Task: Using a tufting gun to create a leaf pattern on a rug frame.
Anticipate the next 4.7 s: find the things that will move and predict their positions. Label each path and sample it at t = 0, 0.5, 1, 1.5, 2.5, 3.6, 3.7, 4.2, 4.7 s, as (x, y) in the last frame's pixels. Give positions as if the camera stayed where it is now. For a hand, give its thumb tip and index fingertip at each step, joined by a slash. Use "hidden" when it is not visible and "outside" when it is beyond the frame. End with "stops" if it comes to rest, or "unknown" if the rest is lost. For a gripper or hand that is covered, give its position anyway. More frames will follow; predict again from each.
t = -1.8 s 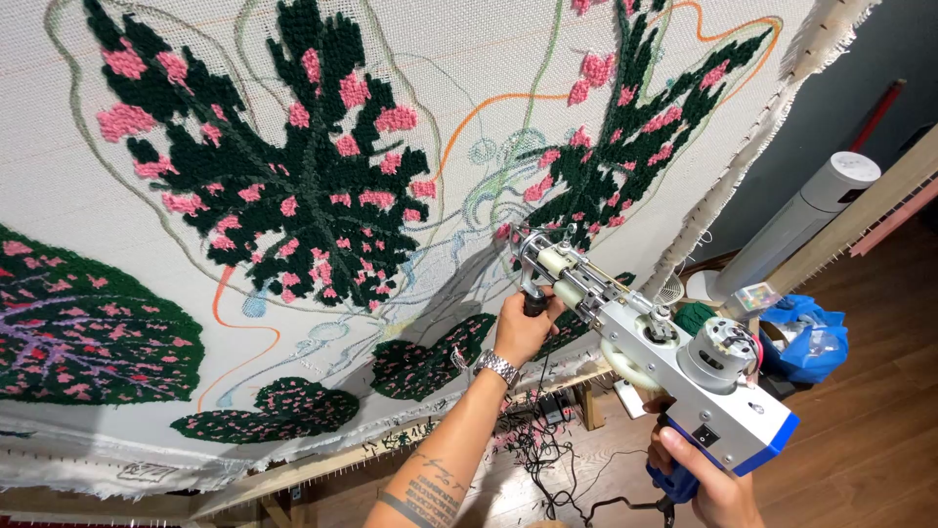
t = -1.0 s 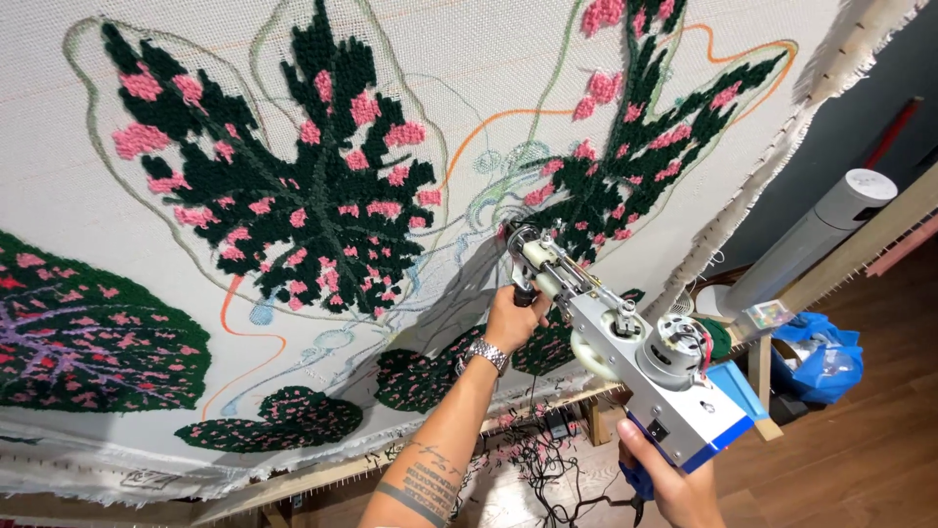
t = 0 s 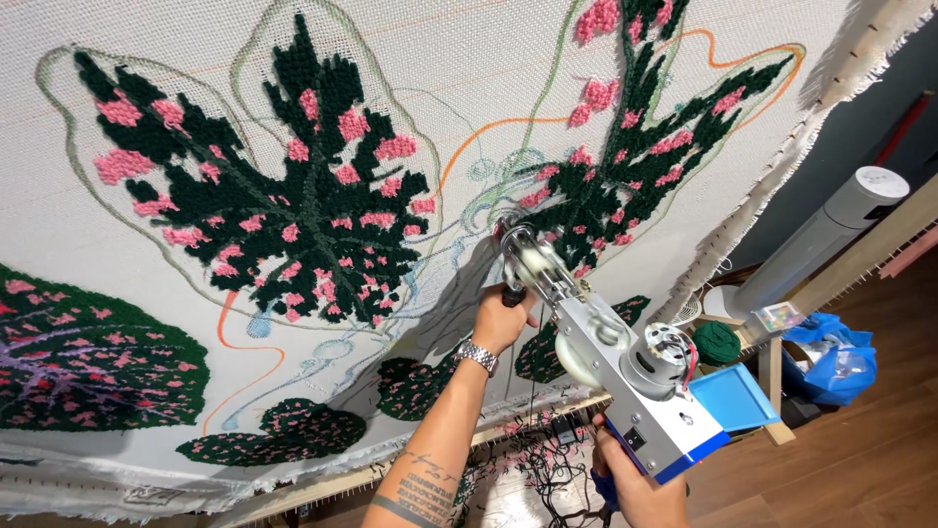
silver and blue tufting gun: (613, 358) (617, 353) (622, 347) (617, 348) (614, 343) (645, 342) (647, 342) (649, 333) (668, 333)
left hand: (534, 293)/(531, 298) (526, 278)/(525, 291) (534, 278)/(530, 280) (536, 271)/(537, 269) (539, 266)/(539, 273) (538, 251)/(534, 259) (539, 249)/(535, 255) (540, 245)/(539, 251) (553, 239)/(557, 237)
right hand: (602, 436)/(601, 424) (604, 424)/(596, 413) (606, 426)/(604, 405) (614, 443)/(625, 414) (633, 431)/(635, 406) (619, 427)/(610, 410) (618, 427)/(610, 401) (618, 419)/(619, 404) (639, 419)/(626, 400)

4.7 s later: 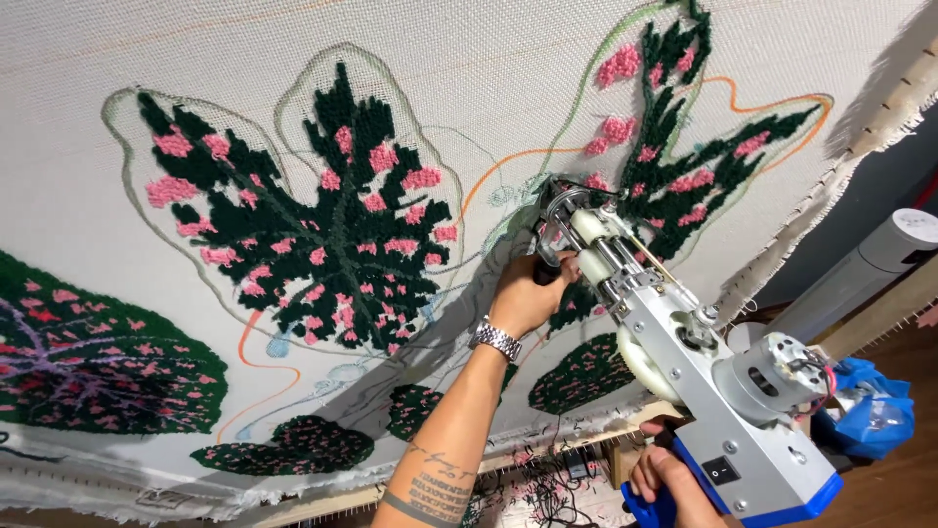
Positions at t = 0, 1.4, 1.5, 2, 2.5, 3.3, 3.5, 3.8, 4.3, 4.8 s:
silver and blue tufting gun: (689, 367) (764, 414) (762, 411) (741, 393) (753, 406) (753, 405) (729, 387) (682, 368) (681, 358) (697, 352)
left hand: (574, 265)/(577, 263) (623, 343)/(626, 346) (624, 343)/(624, 345) (619, 329)/(609, 326) (622, 326)/(624, 324) (614, 329)/(621, 321) (600, 308)/(603, 307) (593, 287)/(589, 291) (592, 273)/(581, 284) (597, 261)/(581, 274)
right hand: (656, 453)/(643, 432) (774, 513)/(753, 459) (770, 511)/(746, 457) (742, 493)/(716, 452) (763, 503)/(748, 457) (767, 506)/(750, 464) (724, 479)/(706, 445) (671, 460)/(669, 448) (653, 448)/(650, 430) (666, 442)/(655, 421)

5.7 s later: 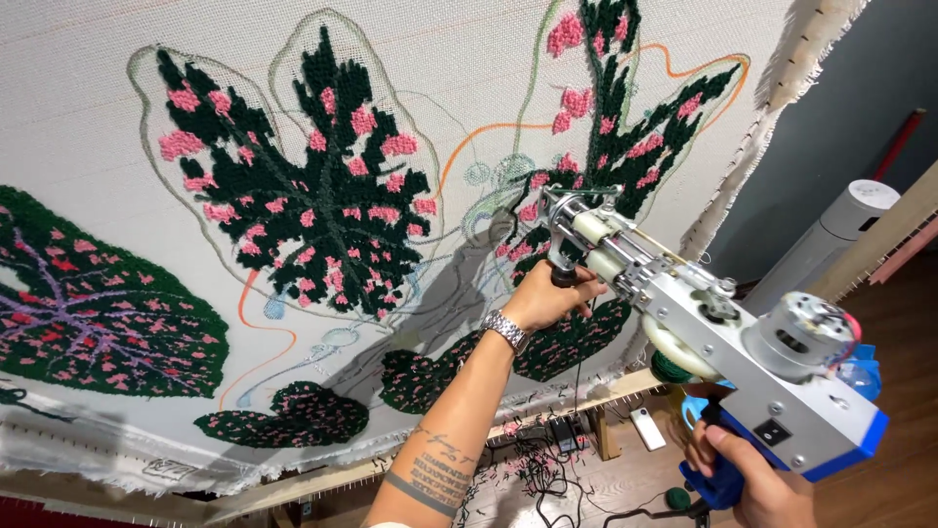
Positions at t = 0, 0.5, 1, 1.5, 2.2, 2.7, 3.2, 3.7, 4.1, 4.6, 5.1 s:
silver and blue tufting gun: (715, 343) (687, 327) (642, 314) (643, 305) (724, 332) (744, 340) (715, 335) (676, 317) (656, 314) (639, 310) (647, 312)
left hand: (602, 290)/(599, 288) (589, 284)/(588, 281) (566, 255)/(570, 251) (568, 238)/(556, 252) (601, 268)/(597, 265) (619, 283)/(615, 279) (605, 291)/(601, 293) (582, 269)/(581, 268) (574, 261)/(574, 263) (563, 254)/(559, 265) (569, 246)/(561, 268)
right hand: (715, 434)/(699, 397) (685, 409)/(676, 383) (622, 388)/(617, 372) (621, 377)/(616, 363) (724, 425)/(710, 402) (743, 436)/(726, 391) (717, 422)/(709, 400) (673, 397)/(663, 370) (642, 391)/(634, 367) (625, 391)/(622, 372) (627, 388)/(623, 369)

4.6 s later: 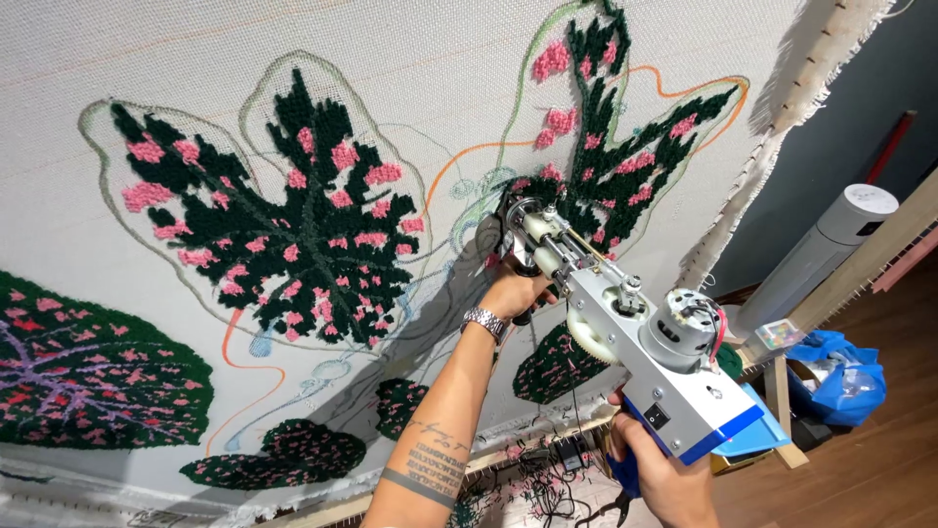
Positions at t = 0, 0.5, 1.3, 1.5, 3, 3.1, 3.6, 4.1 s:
silver and blue tufting gun: (633, 331) (642, 333) (644, 320) (648, 314) (721, 350) (712, 347) (682, 352) (632, 359)
dark green yarn strand: (575, 405) (575, 405) (575, 405) (575, 405) (575, 405) (575, 405) (568, 377) (532, 425)
left hand: (554, 273)/(551, 284) (560, 265)/(553, 286) (545, 260)/(549, 253) (550, 254)/(558, 247) (556, 315)/(559, 323) (551, 314)/(557, 320) (532, 314)/(528, 321) (499, 325)/(495, 336)
right hand: (622, 420)/(618, 400) (623, 419)/(619, 397) (621, 404)/(608, 390) (630, 396)/(614, 381) (779, 381)/(734, 367) (715, 377)/(681, 331) (577, 335)/(571, 345) (605, 397)/(612, 371)

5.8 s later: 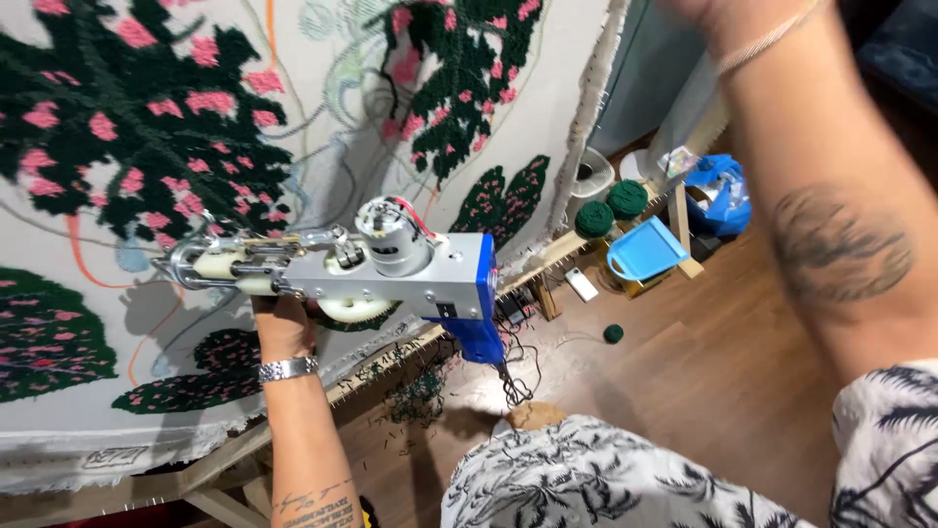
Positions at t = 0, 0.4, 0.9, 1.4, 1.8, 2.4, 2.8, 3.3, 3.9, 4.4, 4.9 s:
silver and blue tufting gun: (359, 279) (377, 271) (467, 196) (618, 188) (635, 185) (624, 190) (633, 202) (664, 197) (639, 195) (609, 207) (598, 207)
dark green yarn strand: hidden (509, 241) (496, 251) (478, 266) (459, 281) stops
left hand: (292, 268)/(286, 253) (307, 274)/(301, 259) (380, 217)/(385, 221) (480, 175)/(471, 165) (511, 178)/(513, 177) (506, 166)/(501, 177) (511, 193)/(506, 181) (529, 184)/(525, 179) (520, 192)/(517, 194) (501, 200)/(499, 202) (497, 201)/(496, 201)
right hand: (557, 19)/(552, 43) (534, 217)/(521, 217) (615, 281)/(559, 230) (645, 259)/(633, 253) (657, 255)/(654, 256) (638, 250)/(632, 242) (647, 264)/(644, 256) (685, 263)/(672, 253) (659, 265)/(652, 250) (625, 273)/(615, 263) (614, 268)/(607, 260)

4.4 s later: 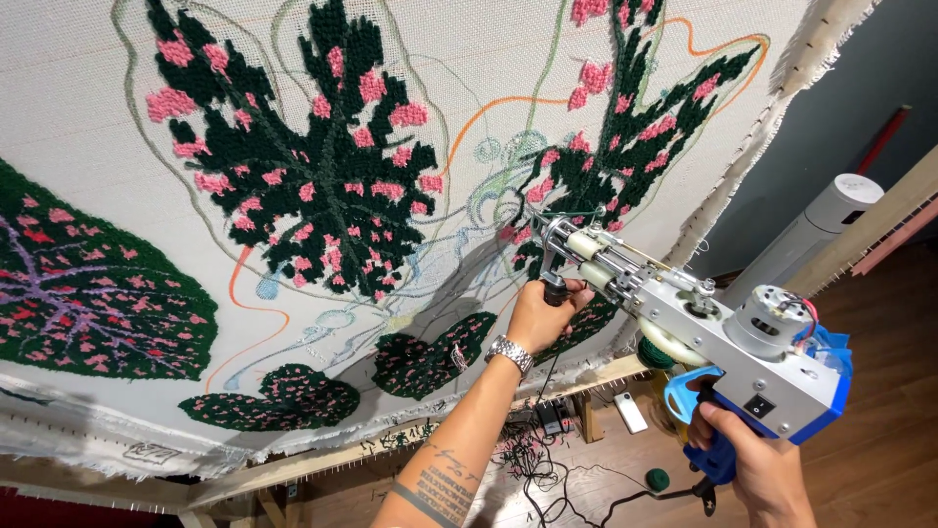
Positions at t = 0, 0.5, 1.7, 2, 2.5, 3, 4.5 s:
silver and blue tufting gun: (701, 334) (690, 331) (605, 316) (607, 318) (628, 316) (705, 350) (596, 326)
left hand: (589, 295)/(583, 295) (583, 294)/(580, 292) (538, 263)/(530, 272) (541, 260)/(531, 267) (550, 260)/(539, 265) (595, 285)/(590, 284) (540, 274)/(536, 273)
right hand: (707, 407)/(696, 393) (697, 399)/(689, 387) (599, 391)/(608, 376) (602, 390)/(607, 380) (622, 396)/(626, 379) (708, 431)/(700, 394) (599, 406)/(608, 393)

